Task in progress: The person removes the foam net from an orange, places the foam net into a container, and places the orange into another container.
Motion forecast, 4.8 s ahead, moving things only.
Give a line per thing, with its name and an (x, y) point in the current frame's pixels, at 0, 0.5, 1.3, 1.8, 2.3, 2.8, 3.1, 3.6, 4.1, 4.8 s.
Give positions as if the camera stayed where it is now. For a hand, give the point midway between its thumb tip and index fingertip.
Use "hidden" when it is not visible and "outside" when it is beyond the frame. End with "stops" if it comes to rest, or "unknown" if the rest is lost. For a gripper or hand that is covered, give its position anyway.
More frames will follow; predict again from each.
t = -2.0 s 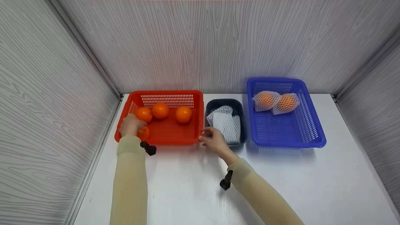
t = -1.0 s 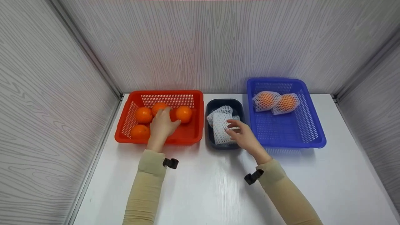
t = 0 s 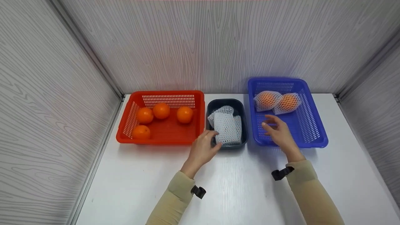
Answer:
orange: (267, 100) (267, 100) (267, 100) (267, 100) (267, 100) (267, 100) (264, 103) (263, 103) (264, 108) (263, 111)
white foam net: (266, 101) (266, 101) (266, 101) (266, 101) (266, 101) (266, 101) (263, 103) (261, 103) (262, 107) (260, 111)
left hand: (217, 135) (235, 144) (253, 145) (254, 147) (256, 146) (255, 148) stops
right hand: (260, 116) (268, 112) (266, 104) (264, 103) (264, 104) (264, 104) (262, 105) (258, 104) (261, 106) (259, 107)

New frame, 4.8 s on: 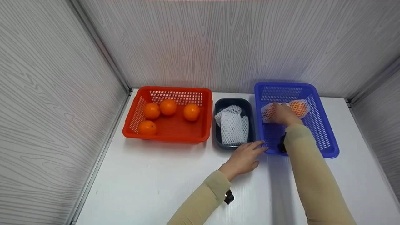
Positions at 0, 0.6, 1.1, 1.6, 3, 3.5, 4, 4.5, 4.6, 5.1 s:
orange: (273, 113) (272, 120) (274, 123) (275, 116) (249, 131) (231, 153) (226, 165) (226, 168) stops
white foam net: (269, 112) (269, 121) (271, 124) (273, 117) (249, 133) (231, 154) (227, 167) (226, 170) stops
left hand: (261, 152) (261, 152) (260, 152) (261, 152) (232, 142) (222, 149) (220, 160) stops
right hand: (268, 108) (268, 114) (270, 119) (272, 113) (249, 128) (232, 149) (227, 163) stops

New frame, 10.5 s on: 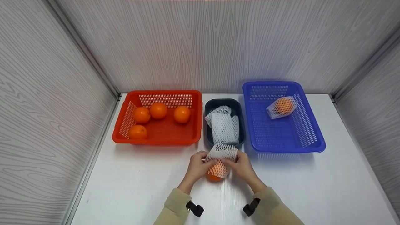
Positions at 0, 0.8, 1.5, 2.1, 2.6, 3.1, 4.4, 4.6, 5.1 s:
orange: (216, 171) (215, 166) (214, 168) (214, 168) (214, 168) (212, 165) (179, 135) (176, 130) (166, 117)
white foam net: (221, 160) (225, 154) (224, 128) (221, 128) (222, 128) (226, 128) stops
left hand: (213, 156) (216, 160) (215, 164) (215, 164) (215, 164) (212, 161) (180, 129) (176, 124) (166, 111)
right hand: (221, 154) (224, 149) (224, 124) (224, 121) (219, 128) (218, 125) (199, 134) stops

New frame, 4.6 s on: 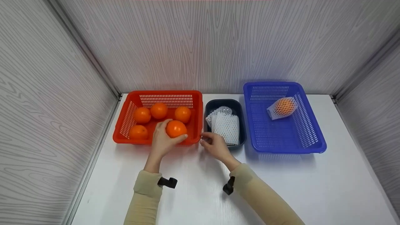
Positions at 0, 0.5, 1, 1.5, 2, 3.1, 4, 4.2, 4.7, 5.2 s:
orange: (176, 130) (166, 117) (160, 115) (159, 120) (157, 125) (157, 128) (159, 127) stops
left hand: (177, 124) (167, 111) (160, 109) (159, 113) (157, 117) (155, 117) (171, 117) (177, 119) (195, 127) (213, 137)
right hand: (198, 135) (197, 134) (197, 133) (197, 133) (197, 133) (197, 132) (216, 125) (222, 124) (242, 120) (260, 115)

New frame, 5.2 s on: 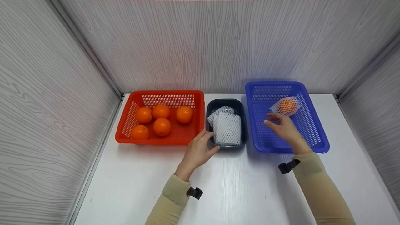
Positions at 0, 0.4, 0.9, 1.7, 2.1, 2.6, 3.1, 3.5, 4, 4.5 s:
orange in white foam net: (287, 106) (287, 106) (287, 106) (285, 106) (284, 106) (284, 107) (283, 114) (283, 119) (280, 121) (278, 125)
left hand: (215, 138) (231, 146) (248, 151) (254, 153) stops
right hand: (262, 114) (273, 111) (281, 108) stops

